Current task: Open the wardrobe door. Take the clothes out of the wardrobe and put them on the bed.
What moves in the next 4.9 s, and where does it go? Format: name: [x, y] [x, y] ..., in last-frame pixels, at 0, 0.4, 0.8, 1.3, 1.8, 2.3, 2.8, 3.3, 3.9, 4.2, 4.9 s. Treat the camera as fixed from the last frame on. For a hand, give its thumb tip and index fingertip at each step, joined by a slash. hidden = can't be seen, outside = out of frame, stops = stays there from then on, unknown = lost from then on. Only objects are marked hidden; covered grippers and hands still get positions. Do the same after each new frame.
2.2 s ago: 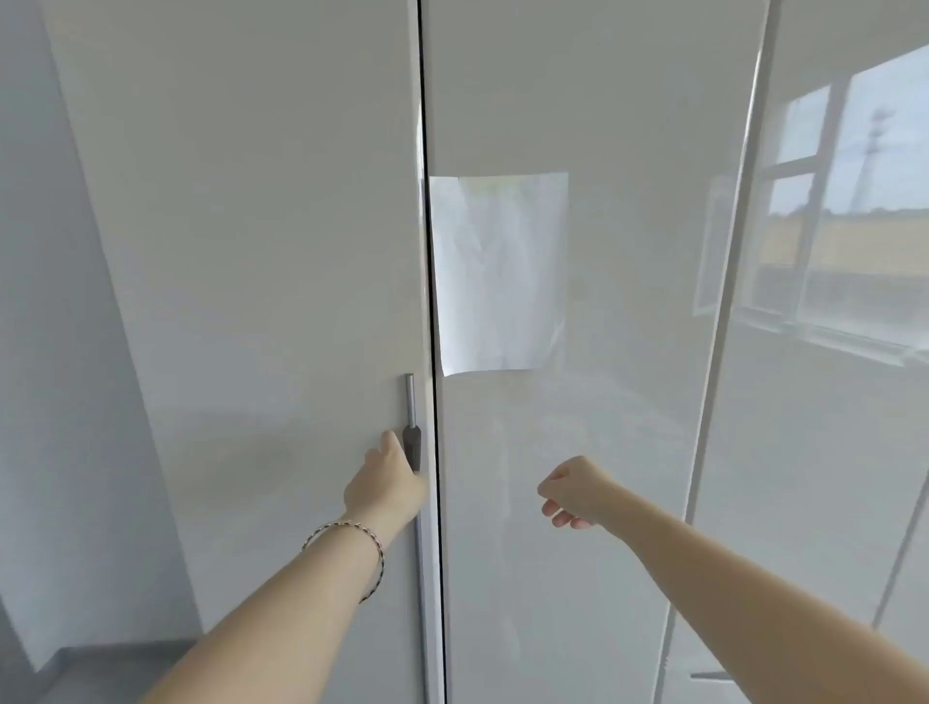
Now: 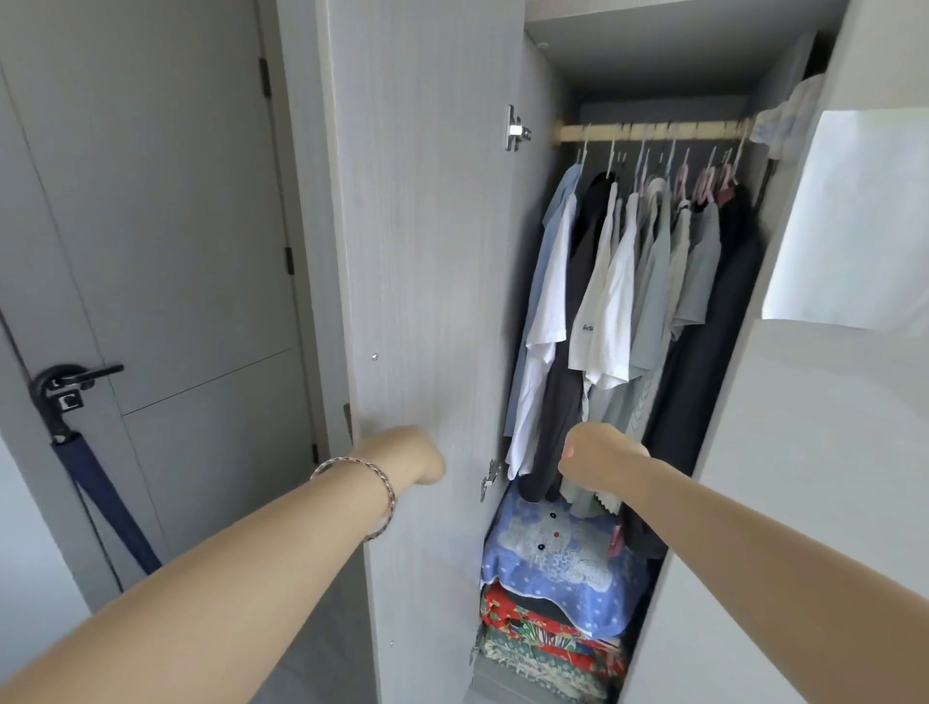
white printed T-shirt on blue hanger: [615, 327] [615, 327] [615, 327] [608, 313] [624, 311] [663, 342] [721, 466] hidden hidden hidden hidden
left hand: [415, 452]/[414, 464] [555, 354]/[555, 362] [579, 278]/[572, 282] [546, 240]/[544, 245] [540, 235]/[538, 241] [574, 272]/[569, 280] [662, 394]/[645, 407] outside unknown

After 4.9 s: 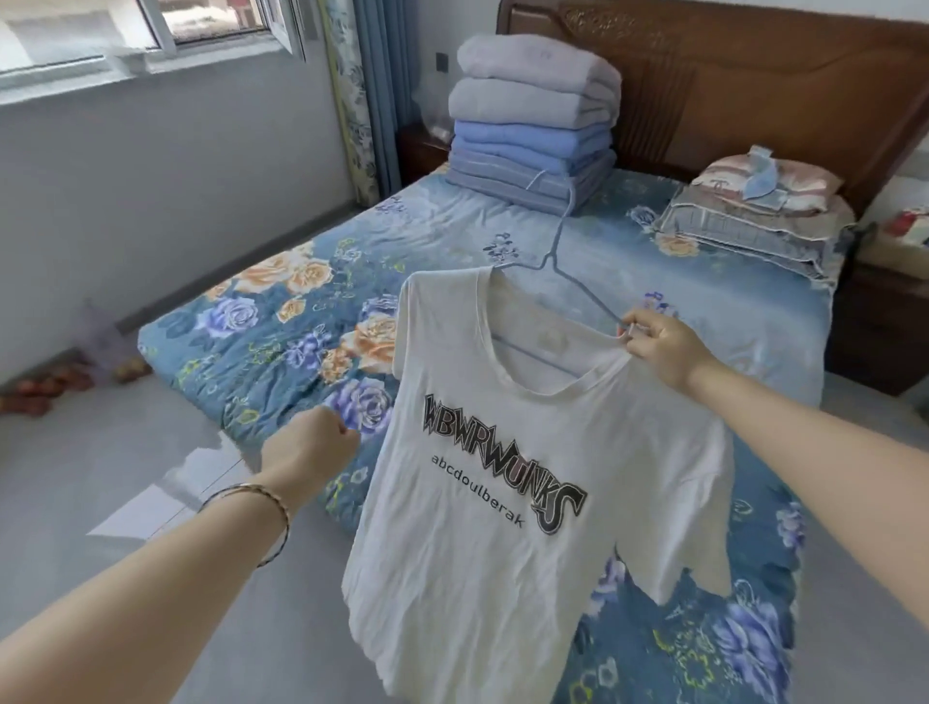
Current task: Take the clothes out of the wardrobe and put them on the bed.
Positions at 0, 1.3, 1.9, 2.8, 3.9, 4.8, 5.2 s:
white printed T-shirt on blue hanger: [501, 501] [479, 378] stops
left hand: [338, 424]/[334, 453] [475, 384]/[476, 386] [146, 508]/[150, 524] unknown
right hand: [618, 341]/[616, 340] [549, 391]/[542, 397] [244, 424]/[246, 436] unknown

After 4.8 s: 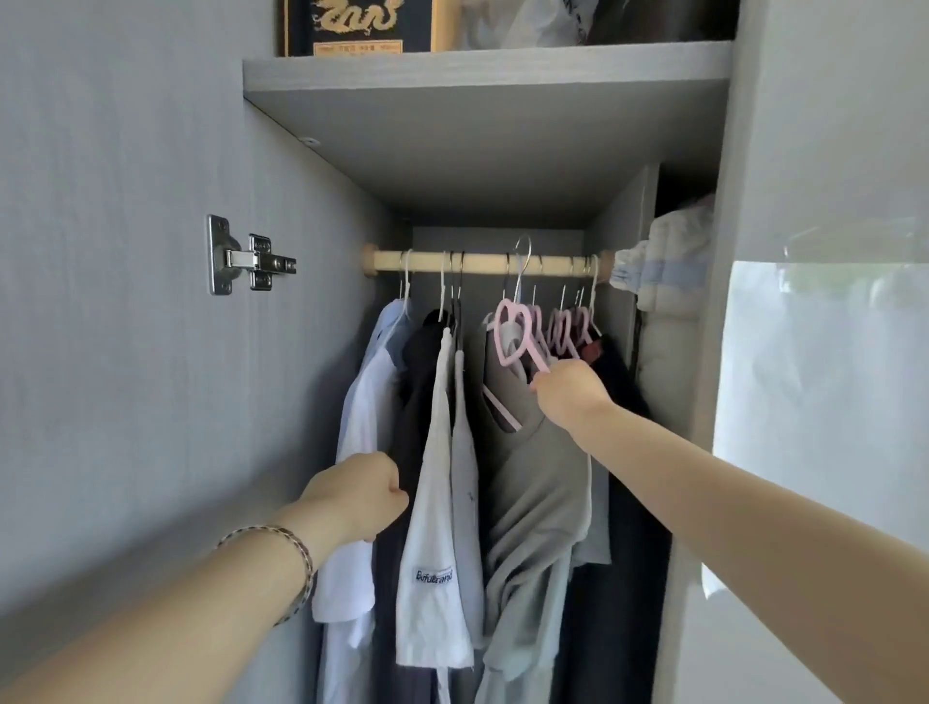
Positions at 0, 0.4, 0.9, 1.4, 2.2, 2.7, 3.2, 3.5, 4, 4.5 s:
olive T-shirt on pink heart hanger: [534, 515] [613, 690] hidden hidden hidden hidden hidden hidden hidden hidden
left hand: [389, 489]/[386, 506] [472, 605]/[460, 634] unknown
right hand: [545, 391]/[533, 383] [736, 568]/[761, 639] unknown

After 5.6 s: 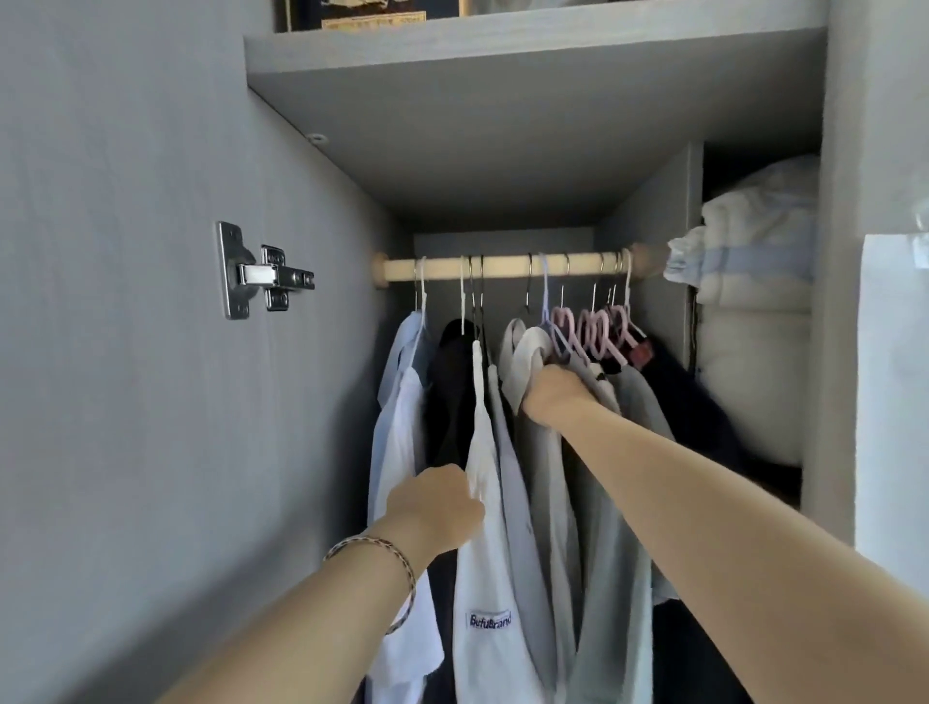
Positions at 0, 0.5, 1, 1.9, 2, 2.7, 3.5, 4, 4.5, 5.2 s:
white collared shirt on wire hanger: [544, 508] [550, 480] [637, 670] hidden hidden hidden hidden hidden hidden hidden
left hand: [456, 503]/[453, 513] [465, 504]/[458, 520] [581, 655]/outside unknown
right hand: [543, 393]/[550, 372] [563, 387]/[555, 379] outside/[891, 632] unknown

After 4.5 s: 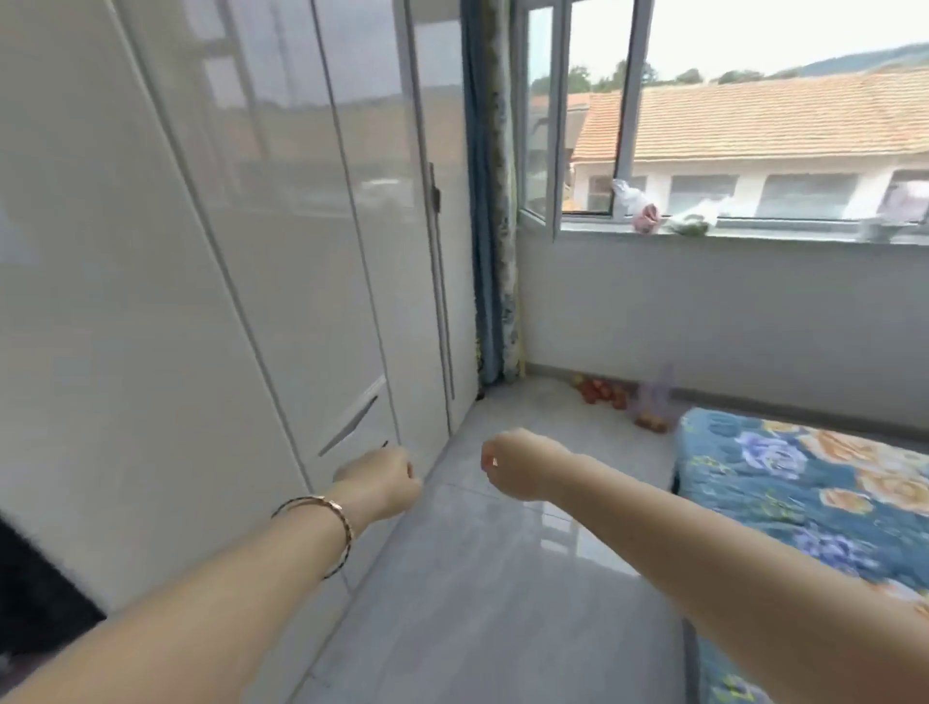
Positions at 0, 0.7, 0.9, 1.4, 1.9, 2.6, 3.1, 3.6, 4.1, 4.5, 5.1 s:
grey tagged T-shirt on blue hanger: outside outside outside outside outside [168, 553] [472, 697] outside outside outside outside
left hand: [413, 471]/[410, 483] outside outside outside outside outside [351, 564]/[344, 585] [713, 695]/outside outside outside outside
right hand: [496, 461]/[491, 466] outside outside outside outside [119, 409]/[123, 409] [516, 547]/[505, 535] outside outside outside outside

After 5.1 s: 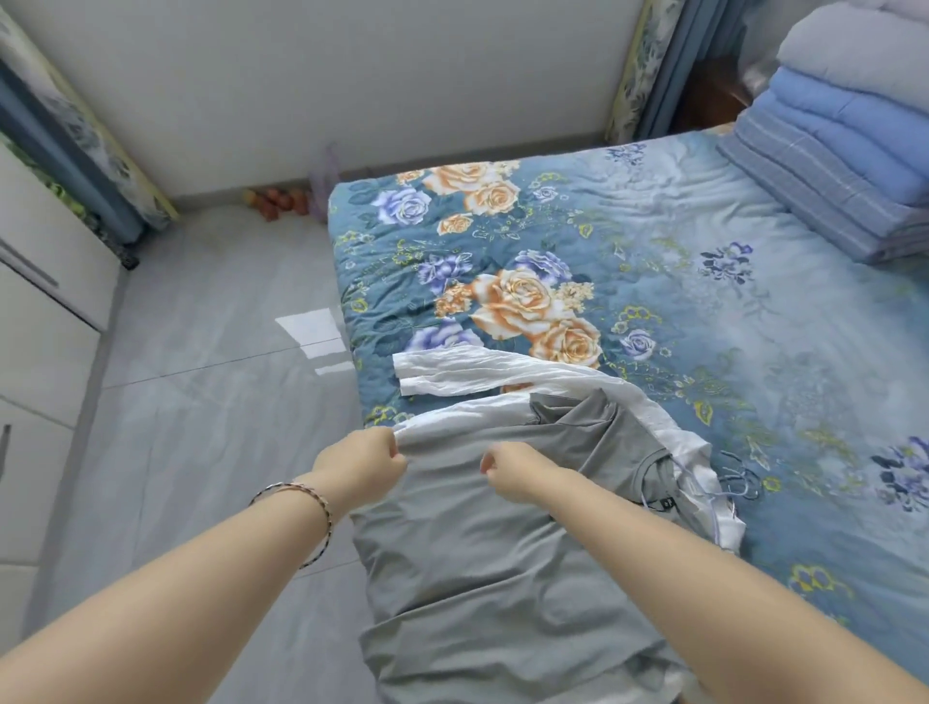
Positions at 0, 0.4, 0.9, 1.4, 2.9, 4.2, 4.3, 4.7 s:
cream black-trimmed cardigan on pink hanger: hidden hidden hidden hidden hidden [86, 568] [254, 562] [566, 545]
left hand: [395, 449]/[395, 460] outside unknown
right hand: [495, 468]/[481, 469] [16, 484]/[11, 487] unknown

